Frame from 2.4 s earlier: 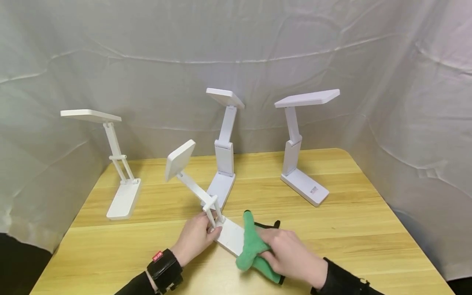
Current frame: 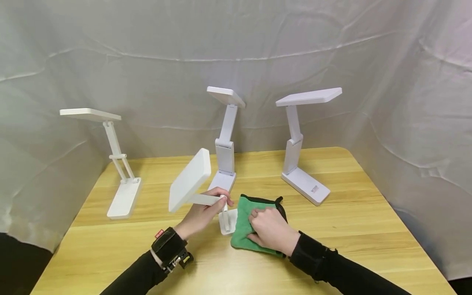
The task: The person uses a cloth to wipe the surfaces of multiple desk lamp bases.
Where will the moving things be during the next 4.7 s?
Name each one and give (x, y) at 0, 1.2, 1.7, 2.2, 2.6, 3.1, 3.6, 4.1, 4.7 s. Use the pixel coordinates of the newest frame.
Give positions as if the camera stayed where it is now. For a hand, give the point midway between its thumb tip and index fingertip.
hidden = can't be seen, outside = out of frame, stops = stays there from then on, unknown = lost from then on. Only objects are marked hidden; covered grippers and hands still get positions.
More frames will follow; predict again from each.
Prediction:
green cloth with black trim: (249, 224) (242, 219) (251, 218) (240, 218) (250, 215) (235, 216) (260, 214) (262, 213) (272, 221)
white folding desk lamp with twin struts: (222, 202) (218, 202) (218, 202) (218, 203) (216, 202) (216, 201) (216, 201) (217, 201) (197, 205)
left hand: (229, 200) (222, 201) (222, 202) (227, 212) (225, 211) (225, 211) (225, 211) (226, 212) (212, 219)
right hand: (251, 230) (243, 228) (252, 223) (241, 227) (252, 222) (236, 226) (260, 212) (267, 219) (269, 219)

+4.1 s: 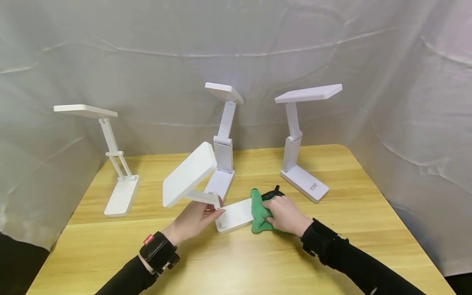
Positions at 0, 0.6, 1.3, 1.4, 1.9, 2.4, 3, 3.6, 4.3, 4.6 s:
green cloth with black trim: (260, 211) (271, 219) (263, 226) (260, 227) (247, 231) (247, 229) (248, 224) (248, 218) (258, 213) (259, 212)
white folding desk lamp with twin struts: (215, 199) (195, 204) (166, 202) (161, 199) (159, 194) (158, 191) (152, 157) stops
left hand: (224, 210) (210, 217) (182, 218) (177, 216) (166, 208) (166, 224) (164, 193) (163, 188) (225, 145) (225, 155)
right hand: (265, 217) (268, 218) (261, 223) (257, 224) (246, 229) (246, 225) (247, 220) (249, 215) (262, 208) (263, 207)

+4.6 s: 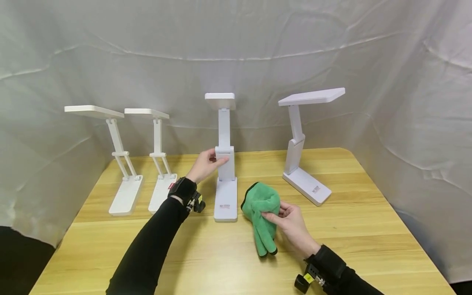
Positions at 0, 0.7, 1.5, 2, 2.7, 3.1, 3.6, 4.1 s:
green cloth with black trim: (261, 213) (239, 222) (230, 221) (240, 226) (242, 223) (236, 235) (229, 219) (240, 220)
lavender folding desk lamp: (225, 152) (223, 175) stops
left hand: (228, 157) (232, 186) (232, 189) stops
right hand: (266, 208) (241, 221) (233, 223) (241, 227) (245, 223) (238, 237) (232, 221) (241, 222)

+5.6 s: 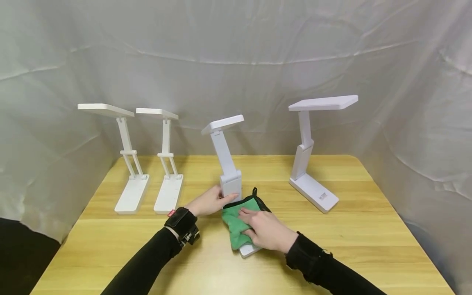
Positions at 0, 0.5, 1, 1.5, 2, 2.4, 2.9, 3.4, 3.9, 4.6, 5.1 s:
green cloth with black trim: (239, 221) (245, 234) (245, 241) (238, 232) (236, 224) (239, 239) (239, 241) (239, 241) (236, 229) (244, 241) (234, 233)
right hand: (241, 224) (246, 236) (247, 243) (240, 235) (237, 227) (242, 241) (242, 244) (241, 244) (238, 234) (245, 243) (236, 238)

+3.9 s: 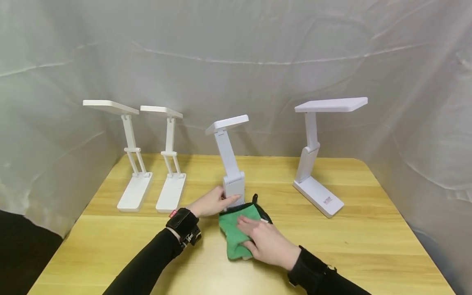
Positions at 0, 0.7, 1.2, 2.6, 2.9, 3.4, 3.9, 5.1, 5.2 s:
green cloth with black trim: (238, 231) (245, 243) (235, 235) (244, 243) (247, 242) (262, 223) (244, 219) (264, 222) (255, 220)
right hand: (239, 236) (247, 245) (237, 240) (245, 247) (244, 243) (259, 224) (245, 224) (262, 224) (254, 223)

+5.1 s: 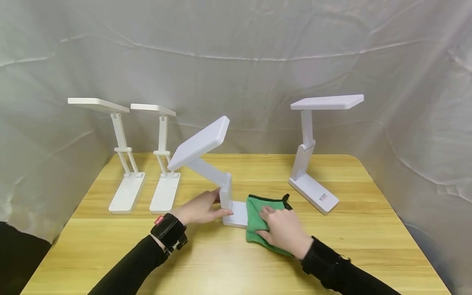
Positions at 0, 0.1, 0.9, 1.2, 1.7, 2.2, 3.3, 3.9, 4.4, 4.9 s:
green cloth with black trim: (260, 221) (252, 219) (247, 215) (247, 219) (241, 214) (270, 220) (263, 226) (262, 227) (258, 230) (257, 231)
right hand: (258, 223) (250, 223) (245, 217) (248, 223) (241, 217) (268, 221) (265, 227) (266, 231) (258, 230) (257, 229)

